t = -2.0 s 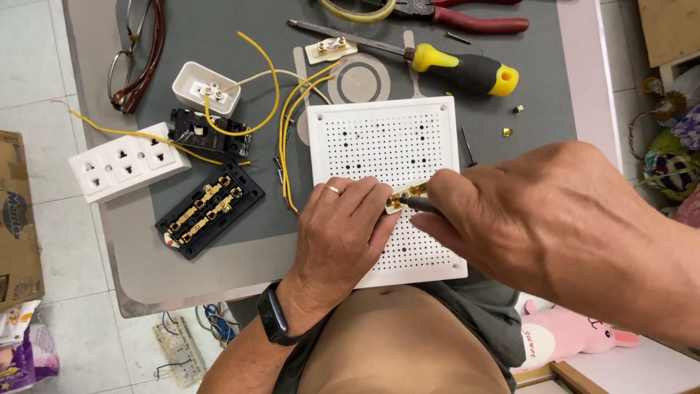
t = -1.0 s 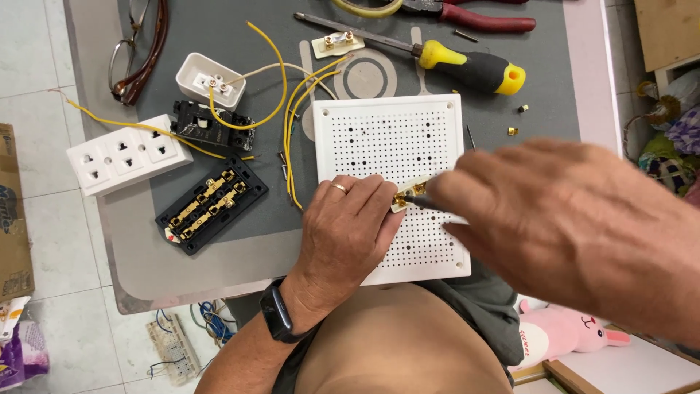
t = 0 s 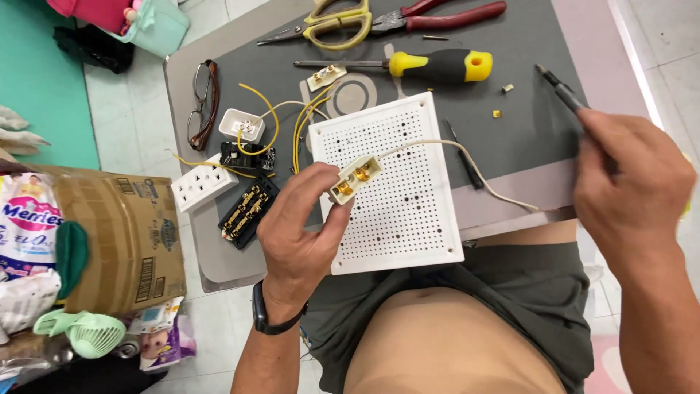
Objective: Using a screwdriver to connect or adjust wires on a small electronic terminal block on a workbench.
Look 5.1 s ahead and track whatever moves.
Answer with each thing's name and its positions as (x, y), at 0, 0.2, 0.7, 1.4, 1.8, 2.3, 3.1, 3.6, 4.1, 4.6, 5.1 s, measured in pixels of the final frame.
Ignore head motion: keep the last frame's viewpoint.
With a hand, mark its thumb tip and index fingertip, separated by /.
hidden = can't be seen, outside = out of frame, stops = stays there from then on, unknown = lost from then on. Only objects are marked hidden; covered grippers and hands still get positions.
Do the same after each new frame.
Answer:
cream terminal block with brass contacts and white wire: (355, 178) (364, 176) (371, 179) (400, 190) (398, 189) (377, 185) stops
black precision screwdriver with blue cap: (570, 100) (542, 94) (545, 115) (447, 199) (416, 191) (423, 162) (579, 80) (587, 111) (397, 189) (384, 189) (358, 195)
left hand: (343, 193)/(334, 175) (351, 191)/(344, 173) (359, 195)/(350, 177) (387, 202)/(381, 186) (384, 201)/(377, 187) (367, 199)/(358, 182) (425, 125)/(428, 142) (374, 207)/(340, 159) (378, 196)/(363, 186) stops
right hand: (599, 129)/(582, 113) (557, 122)/(547, 112) (565, 132)/(577, 129) (467, 200)/(461, 204) (430, 178)/(431, 180) (405, 153)/(434, 139) (571, 40)/(610, 51) (593, 86)/(607, 64) (397, 178)/(403, 169) (381, 180)/(386, 177) (337, 201)/(370, 191)

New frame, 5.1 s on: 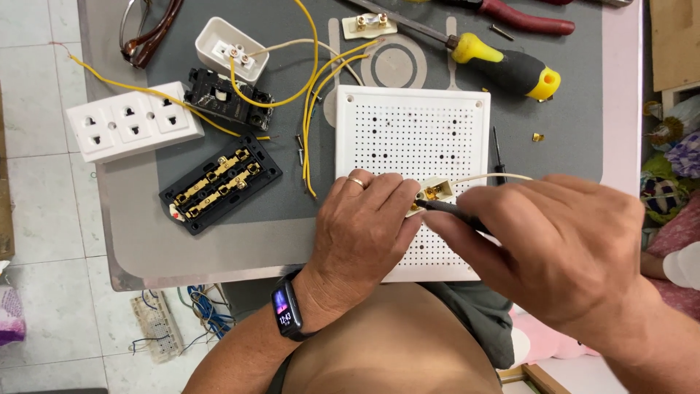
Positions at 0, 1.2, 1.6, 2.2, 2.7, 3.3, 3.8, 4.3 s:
cream terminal block with brass contacts and white wire: (431, 194) (421, 204) (425, 204) (432, 201) stops
black precision screwdriver with blue cap: (465, 217) (440, 216) (454, 223) (473, 212) (486, 214) (473, 212) stops
right hand: (430, 218)/(479, 214) (470, 211)/(428, 197) (435, 251)/(436, 204) (458, 214)/(459, 187) (447, 215)/(472, 179) (475, 218)/(464, 191) (454, 220)/(476, 204) (481, 225)/(455, 189)

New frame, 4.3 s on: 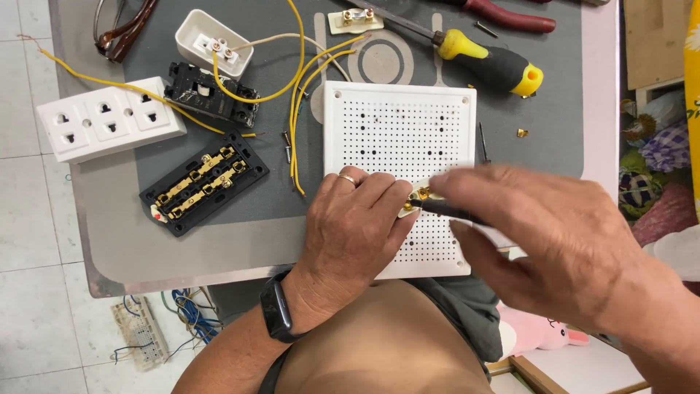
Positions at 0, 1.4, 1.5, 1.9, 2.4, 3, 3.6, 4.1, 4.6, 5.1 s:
black precision screwdriver with blue cap: (459, 212) (459, 206) (439, 218) (432, 216) (440, 214) (461, 229) (504, 235) (494, 231) (468, 232) (448, 215)
left hand: (421, 204)/(401, 194) (413, 208)/(399, 196) (410, 211)/(398, 196) (407, 210)/(395, 196) (405, 211)/(392, 198) (401, 211)/(397, 197) (412, 204)/(416, 188) (409, 205)/(410, 185) (415, 207)/(407, 188) (408, 211)/(396, 197)
right hand: (469, 220)/(444, 185) (436, 221)/(491, 204) (450, 219)/(483, 231) (436, 222)/(491, 238) (422, 230)/(497, 232) (475, 256)/(481, 242) (508, 249)/(521, 244) (495, 243)/(501, 233) (465, 261)/(500, 252) (434, 229)/(505, 224)

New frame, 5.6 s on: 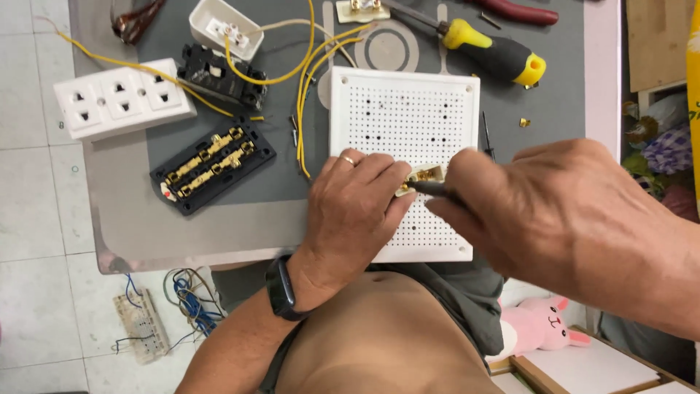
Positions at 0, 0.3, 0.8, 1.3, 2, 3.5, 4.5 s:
black precision screwdriver with blue cap: (443, 192) (481, 193) (551, 102) (551, 112) stops
small thin black screwdriver: (488, 139) (488, 139) (488, 139) (488, 139) (569, 127) hidden (430, 185)
left hand: (409, 187)/(401, 176) (408, 189)/(403, 175) (416, 181)/(410, 160) (402, 178)/(411, 162) (394, 180)/(406, 163) (397, 182)/(389, 175) (398, 194)/(390, 179)
right hand: (438, 198)/(493, 195) (473, 208)/(546, 204) (563, 136)/(570, 119) (488, 172)/(504, 167) (594, 148)/(581, 146) (447, 190)/(455, 221) (418, 190)/(470, 208)

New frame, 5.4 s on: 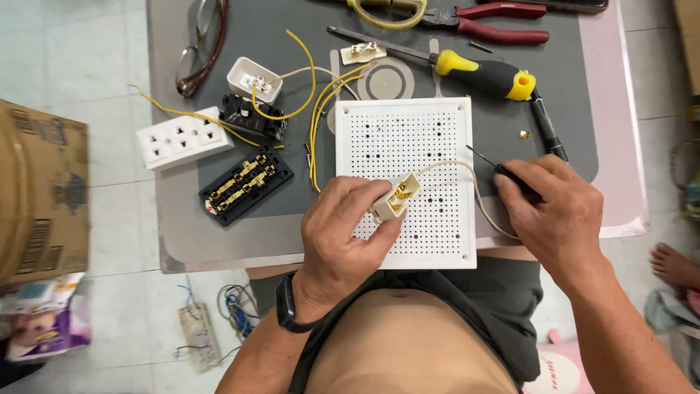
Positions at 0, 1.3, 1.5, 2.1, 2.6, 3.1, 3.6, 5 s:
cream terminal block with brass contacts and white wire: (397, 196) (392, 171) stops
loose yellow wire: (315, 109) (315, 109) (315, 109) (339, 118) (299, 110) (286, 124) (360, 244) (356, 314)
left hand: (394, 203)/(387, 186) (328, 192)/(320, 176) (286, 176)/(287, 180) (312, 215)/(323, 212) (282, 198)/(294, 203) (304, 230)/(318, 239) (352, 279)/(348, 294) (366, 273)/(371, 268)
right hand: (506, 173)/(505, 166) (522, 166)/(531, 152) (540, 195)/(539, 188) (450, 255)/(442, 229) (404, 260)/(397, 228) (378, 250)/(354, 229) (360, 216)/(348, 237) (391, 243)/(359, 229)

